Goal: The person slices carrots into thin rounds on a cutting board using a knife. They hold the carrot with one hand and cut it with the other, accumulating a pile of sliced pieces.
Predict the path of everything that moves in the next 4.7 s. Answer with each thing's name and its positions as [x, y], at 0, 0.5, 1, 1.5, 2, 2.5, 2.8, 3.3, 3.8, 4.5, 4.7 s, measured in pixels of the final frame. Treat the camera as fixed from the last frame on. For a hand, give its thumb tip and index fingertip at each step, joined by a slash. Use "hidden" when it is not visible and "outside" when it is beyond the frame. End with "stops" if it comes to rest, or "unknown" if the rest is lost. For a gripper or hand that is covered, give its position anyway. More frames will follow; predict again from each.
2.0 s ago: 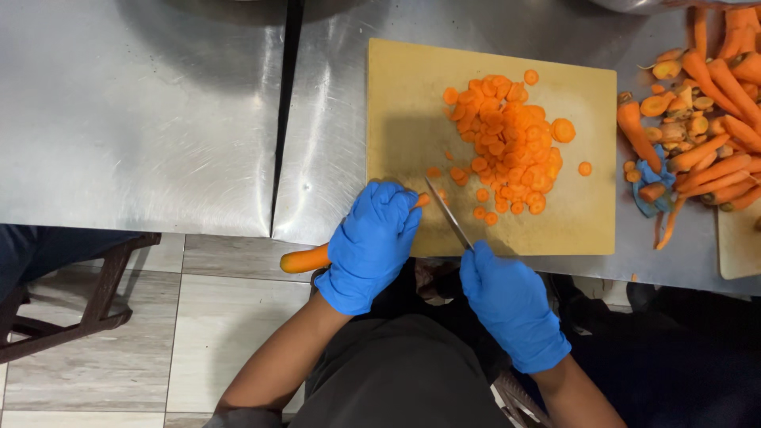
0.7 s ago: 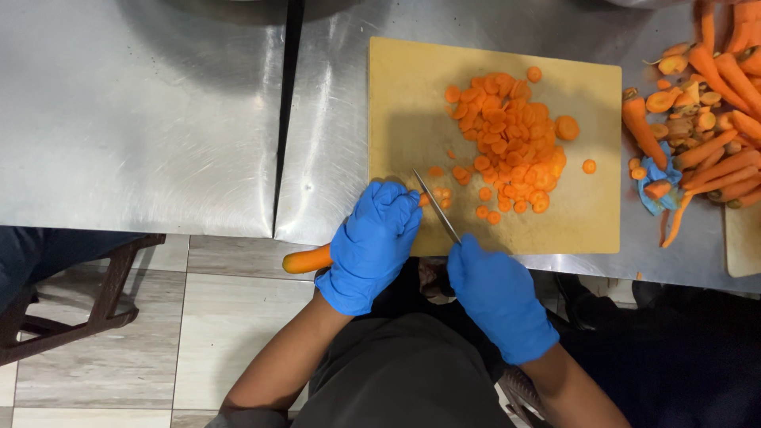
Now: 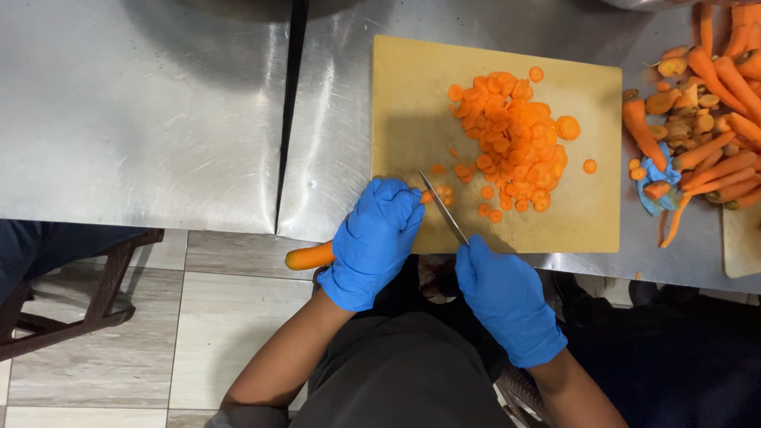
small kitchen knife: [448, 215] [438, 203] [446, 217] [441, 212] [444, 219] [447, 216] [443, 218] [442, 219] [446, 217] [436, 212] [451, 218]
right hand: [463, 254]/[475, 259] [452, 242]/[466, 249] [460, 254]/[472, 255] [455, 247]/[467, 251] [458, 256]/[472, 257] [460, 254]/[472, 251] [458, 257]/[470, 250] [459, 259]/[470, 251] [457, 252]/[469, 251] [453, 248]/[464, 250] [462, 259]/[473, 249]

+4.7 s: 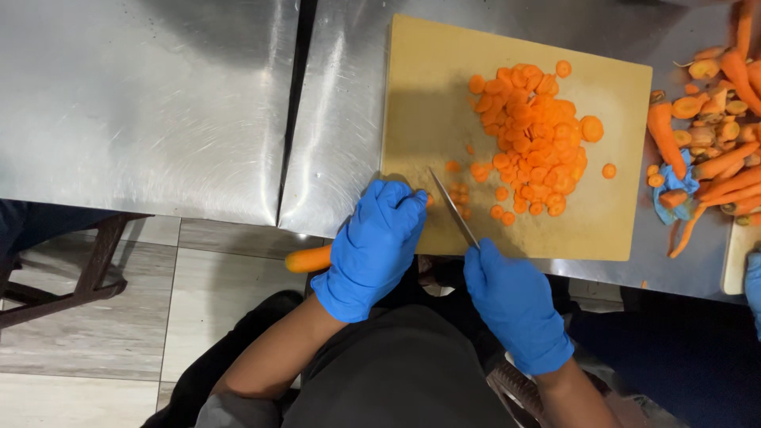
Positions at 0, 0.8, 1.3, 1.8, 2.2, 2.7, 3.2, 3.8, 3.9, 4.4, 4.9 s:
small kitchen knife: [459, 218] [450, 223] [449, 221] [451, 223] [449, 218] [450, 219] [452, 217] [444, 213] [438, 208] [493, 196] [464, 192]
long orange carrot: [359, 234] [352, 237] [352, 236] [354, 236] [353, 232] [356, 232] [357, 233] [355, 232] [356, 232] [375, 212] [378, 211]
left hand: [416, 217]/[423, 197] [413, 219]/[419, 201] [414, 217]/[419, 203] [418, 215]/[419, 205] [412, 217]/[421, 192] [412, 217]/[417, 195] [408, 219]/[419, 194] [407, 216]/[419, 193] [407, 216]/[419, 194] [429, 197]/[428, 193] [431, 203]/[438, 186]
right hand: [468, 261]/[480, 251] [462, 265]/[474, 255] [462, 265]/[472, 264] [463, 264]/[475, 264] [462, 252]/[475, 256] [464, 258]/[476, 255] [464, 257]/[477, 257] [457, 254]/[469, 250] [454, 247]/[468, 251] [494, 234]/[508, 225] [482, 259]/[482, 209]

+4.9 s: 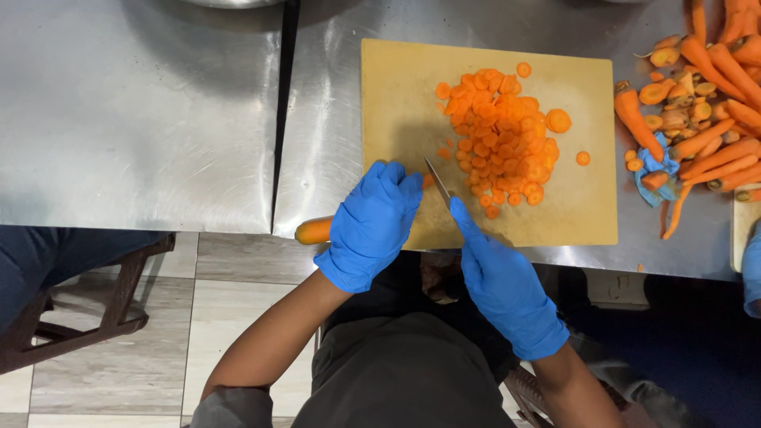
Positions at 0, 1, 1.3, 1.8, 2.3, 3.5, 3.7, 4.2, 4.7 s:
small kitchen knife: [444, 188] [437, 187] [437, 188] [439, 189] [438, 189] [424, 174] [433, 184] [421, 175] [428, 186]
left hand: [413, 199]/[417, 182] [408, 199]/[413, 180] [410, 195]/[412, 178] [406, 196]/[408, 178] [405, 194]/[407, 177] [408, 194]/[410, 177] [406, 192]/[407, 177] [406, 191]/[406, 182] [407, 191]/[399, 191]
right hand: [468, 251]/[461, 201] [466, 252]/[452, 203] [466, 252]/[453, 201] [465, 251]/[452, 200] [465, 255]/[452, 204] [452, 242]/[438, 193] [458, 249]/[446, 197] [449, 243]/[434, 191] [458, 253]/[445, 199]

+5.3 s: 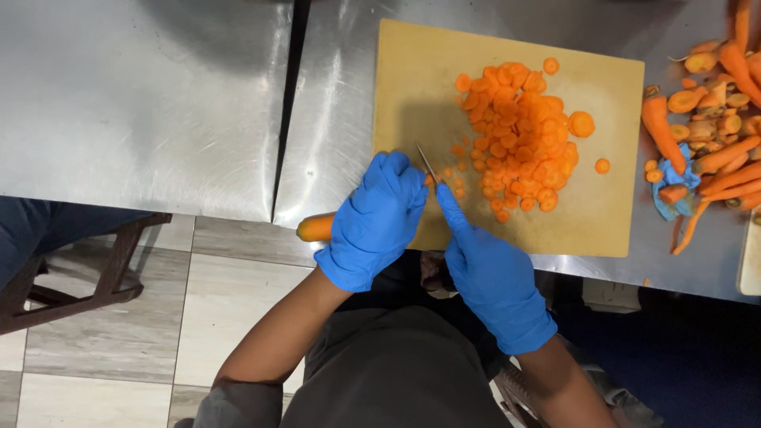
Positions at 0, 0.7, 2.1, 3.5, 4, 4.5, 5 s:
small kitchen knife: [432, 171] [440, 186] [445, 181] [436, 185] [435, 183] [434, 183] [434, 190]
left hand: [422, 191]/[417, 186] [420, 191]/[418, 184] [411, 194]/[416, 172] stops

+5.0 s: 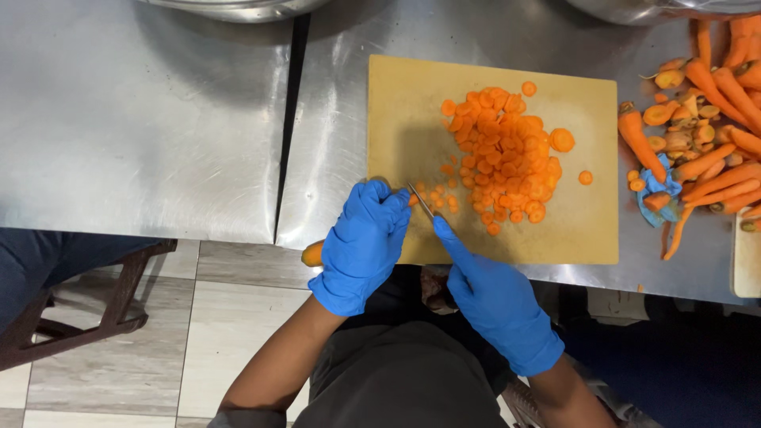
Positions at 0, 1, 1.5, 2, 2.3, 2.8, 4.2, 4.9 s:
small kitchen knife: [427, 208] [451, 195] [468, 199] [438, 209] [427, 193] [434, 206] [426, 196] [419, 191]
right hand: [453, 273]/[440, 218] [473, 265]/[460, 212] [485, 267]/[479, 214] [464, 279]/[453, 226] [453, 264]/[443, 213] [458, 276]/[449, 222] [452, 266]/[440, 214] [443, 267]/[434, 213]

